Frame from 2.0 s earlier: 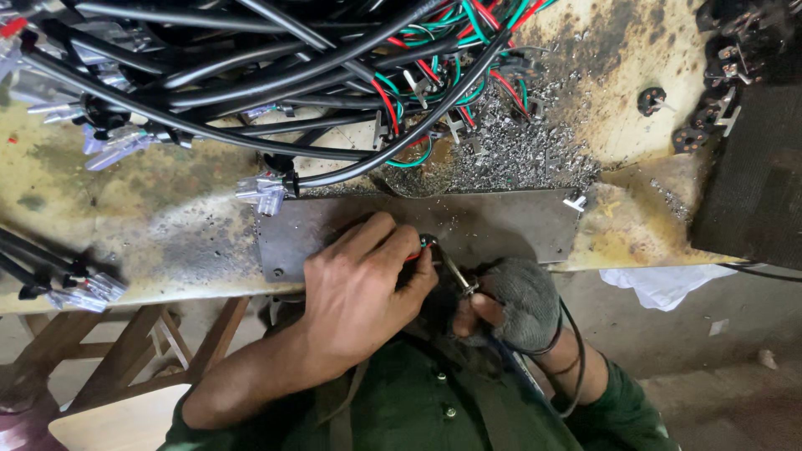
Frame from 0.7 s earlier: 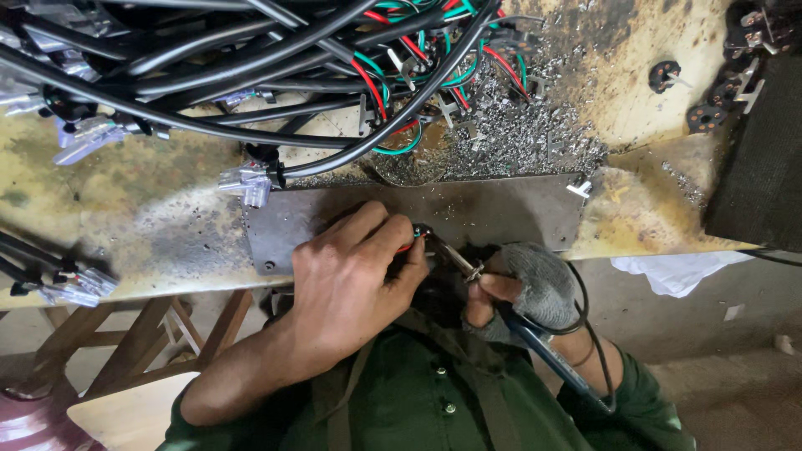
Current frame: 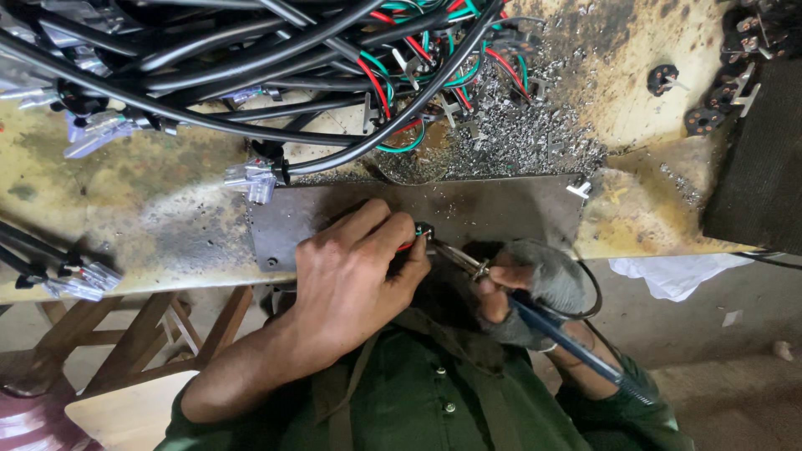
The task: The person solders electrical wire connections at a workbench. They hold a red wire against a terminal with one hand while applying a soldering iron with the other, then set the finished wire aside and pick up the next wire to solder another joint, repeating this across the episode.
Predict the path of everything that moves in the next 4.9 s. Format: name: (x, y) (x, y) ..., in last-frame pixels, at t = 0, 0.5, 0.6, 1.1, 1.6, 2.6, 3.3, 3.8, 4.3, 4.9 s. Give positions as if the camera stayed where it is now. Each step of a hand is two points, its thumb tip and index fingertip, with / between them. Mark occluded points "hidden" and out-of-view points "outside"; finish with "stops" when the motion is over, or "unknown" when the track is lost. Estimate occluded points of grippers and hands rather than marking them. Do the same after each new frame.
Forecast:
blue-handled soldering iron: (526, 313) (502, 304) (599, 271) (677, 150) (531, 258) (523, 265) (555, 250) (468, 307) (523, 231) (515, 255)
black cable with red and green wires: (402, 249) (400, 250) (399, 249) (399, 243) (400, 243) (417, 247) (346, 262) (337, 264) (395, 250) (428, 227)
small round black switch: (424, 232) (420, 233) (422, 232) (422, 227) (422, 226) (435, 229) (368, 237) (361, 239) (413, 225) (436, 216)
small round black switch: (662, 79) (662, 79) (662, 79) hidden hidden (471, 227) hidden hidden hidden (469, 221)
left hand: (421, 242)/(400, 245) (420, 243)/(400, 247) (419, 243)/(399, 246) (419, 239)/(399, 241) (420, 236)/(398, 242) (431, 243)/(413, 246) (364, 248)/(347, 260) (361, 248)/(341, 261) (411, 240)/(395, 246) (437, 234)/(418, 230)
right hand: (493, 278)/(503, 272) (482, 258)/(478, 244) (570, 246)/(561, 215) (756, 74)/(696, 83) (536, 227)/(535, 204) (474, 236)/(533, 224) (494, 215)/(547, 218) (440, 254)/(467, 232) (469, 182)/(519, 178) (456, 222)/(515, 208)

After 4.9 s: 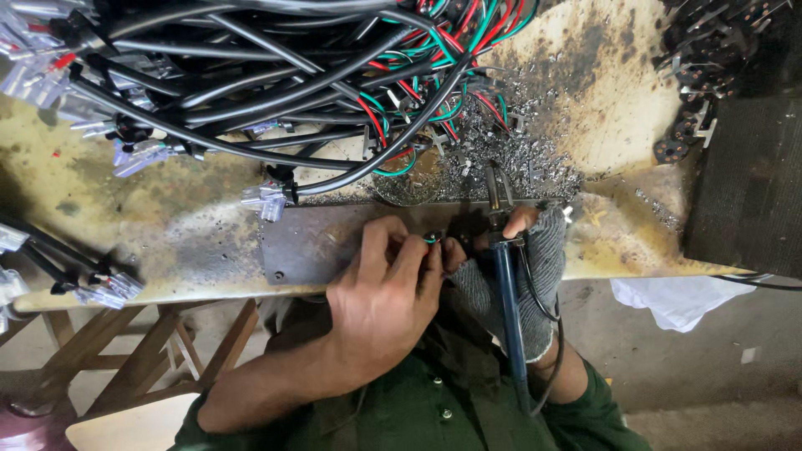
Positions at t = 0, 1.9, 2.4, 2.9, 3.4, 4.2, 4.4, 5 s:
blue-handled soldering iron: (505, 276) (494, 280) (495, 282) (521, 296) (564, 291) (524, 286) (526, 284) (521, 290)
black cable with red and green wires: (424, 248) (233, 10) stops
black cable with red and green wires: hidden hidden hidden hidden (409, 306) (404, 273) (403, 290) (379, 286)
small round black switch: (461, 243) (435, 235) stops
right hand: (451, 245)/(504, 231) (443, 236)/(494, 239) (444, 238)/(496, 238) (481, 271)/(507, 240) (495, 251)/(554, 246) (451, 258)/(507, 239) (454, 253)/(505, 230) (447, 257)/(500, 245)

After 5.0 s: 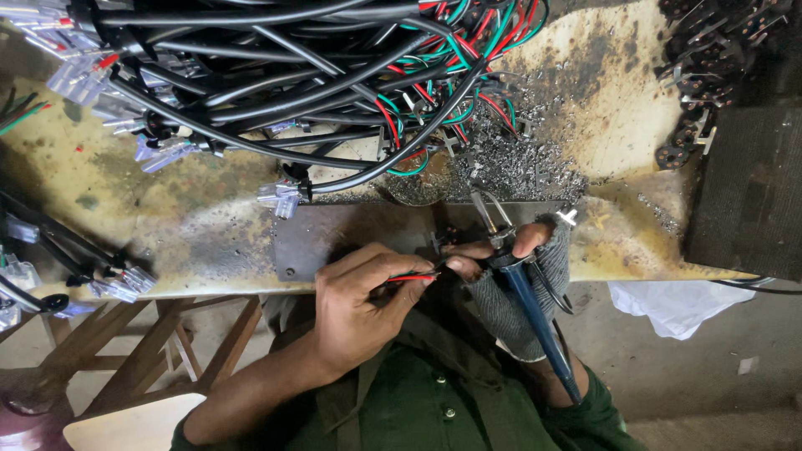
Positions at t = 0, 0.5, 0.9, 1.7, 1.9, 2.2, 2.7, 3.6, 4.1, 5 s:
blue-handled soldering iron: (525, 292) (520, 291) (490, 305) (492, 343) (527, 339) (518, 343) (528, 351) (546, 348) (505, 341) (491, 302)
black cable with red and green wires: (386, 286) (386, 233) (400, 224) (402, 280) (404, 280) (406, 281) (410, 282) (410, 278) stops
small round black switch: (446, 238) (444, 239) (434, 252) (434, 253) (434, 253) (434, 253) (434, 253) (434, 253) (434, 253) (429, 248)
left hand: (422, 279)/(423, 264) (403, 225)/(399, 212) (416, 211)/(403, 200) (427, 273)/(419, 261) (428, 272)/(418, 260) (434, 276)/(418, 263) (437, 273)/(420, 268) (436, 269)/(419, 266) (437, 267)/(419, 265) (429, 280)/(414, 258)
right hand: (452, 259)/(504, 247) (459, 261)/(497, 255) (483, 274)/(490, 263) (480, 305)/(492, 302) (490, 307)/(500, 298) (488, 309)/(498, 304) (508, 310)/(515, 308) (509, 306)/(516, 313) (485, 318)/(496, 307) (446, 277)/(485, 265)

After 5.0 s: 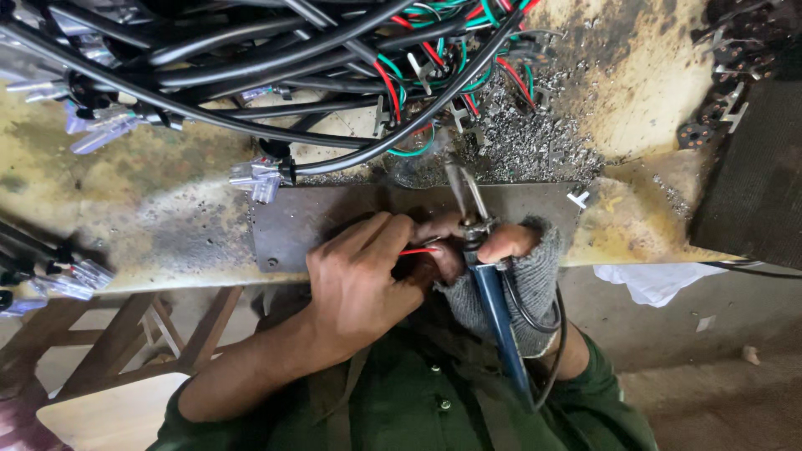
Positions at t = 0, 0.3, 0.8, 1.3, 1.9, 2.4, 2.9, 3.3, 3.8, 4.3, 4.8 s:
blue-handled soldering iron: (491, 288) (504, 302) (513, 293) (519, 292) (476, 294) (489, 297) (515, 315) (487, 331) (500, 330) (538, 327) (507, 331)
black cable with red and green wires: (403, 257) (408, 257) (426, 247) (382, 213) (409, 245) (387, 270) (406, 265) stops
small round black switch: (429, 233) (431, 236) (440, 230) (428, 215) (426, 241) (414, 241) (422, 236) stops
left hand: (425, 264)/(409, 241) (428, 262)/(415, 239) (430, 255)/(430, 245) (399, 187)/(385, 199) (410, 249)/(399, 260) (411, 272)/(405, 269) (425, 248)/(408, 257) stops
right hand: (443, 260)/(486, 249) (449, 265)/(496, 252) (450, 242)/(463, 247) (450, 253)/(486, 251) (466, 266)/(473, 256) (445, 272)/(470, 256) (475, 280)/(496, 267) (485, 294)/(492, 293) (496, 288)/(497, 286) (501, 291)/(507, 295) (502, 292)/(504, 289)

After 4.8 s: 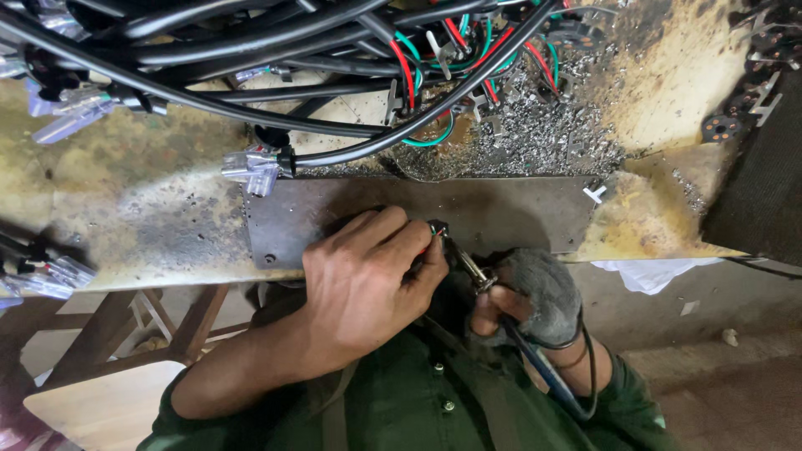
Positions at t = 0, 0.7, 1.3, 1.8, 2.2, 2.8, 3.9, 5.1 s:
blue-handled soldering iron: (509, 323) (543, 315) (626, 278) (745, 98) (578, 262) (561, 241) (512, 280) (503, 262)
black cable with red and green wires: (415, 263) (417, 256) (416, 253) (411, 248) stops
small round black switch: hidden hidden hidden hidden (533, 210) hidden (475, 245) (462, 223)
right hand: (505, 283)/(506, 280) (500, 281)/(505, 284) (580, 237)/(596, 217) (761, 47)/outside (519, 221)/(585, 213) (539, 200)/(573, 192) (474, 251)/(505, 240) (455, 222)/(503, 217)

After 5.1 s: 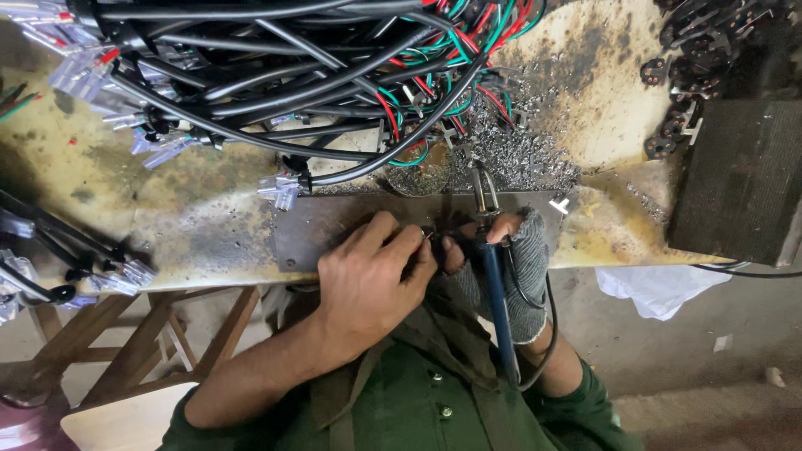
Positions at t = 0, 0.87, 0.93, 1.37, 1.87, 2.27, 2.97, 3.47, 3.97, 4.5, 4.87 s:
blue-handled soldering iron: (493, 273) (496, 272) (513, 273) (483, 271) (493, 276) (514, 284) (510, 274) (512, 275) (510, 280) (478, 280) (488, 294)
black cable with red and green wires: (411, 259) (285, 54) (263, 19) stops
black cable with red and green wires: hidden hidden hidden outside (236, 237) (406, 278) (401, 256) (381, 271) (373, 221) (383, 201) (394, 250)
small round black switch: (451, 237) (448, 218) (457, 221) (430, 224) (434, 226) (434, 226) (434, 226) (434, 226) (434, 226) (429, 238) (438, 248)
left hand: (427, 249)/(412, 249) (326, 180)/(305, 71) (254, 198)/(205, 128) (18, 249)/(9, 236) (22, 300)/outside (425, 290)/(410, 278) (415, 245)/(406, 238) (425, 254)/(416, 248) (392, 205)/(387, 197) (402, 188)/(393, 182) (419, 237)/(402, 237)
right hand: (449, 240)/(489, 233) (456, 226)/(494, 228) (463, 231)/(506, 235) (429, 248)/(469, 240) (443, 243)/(488, 234) (444, 270)/(500, 244) (446, 242)/(491, 227) (444, 243)/(496, 226) (449, 244)/(500, 235) (431, 263)/(467, 247) (463, 256)/(476, 252)

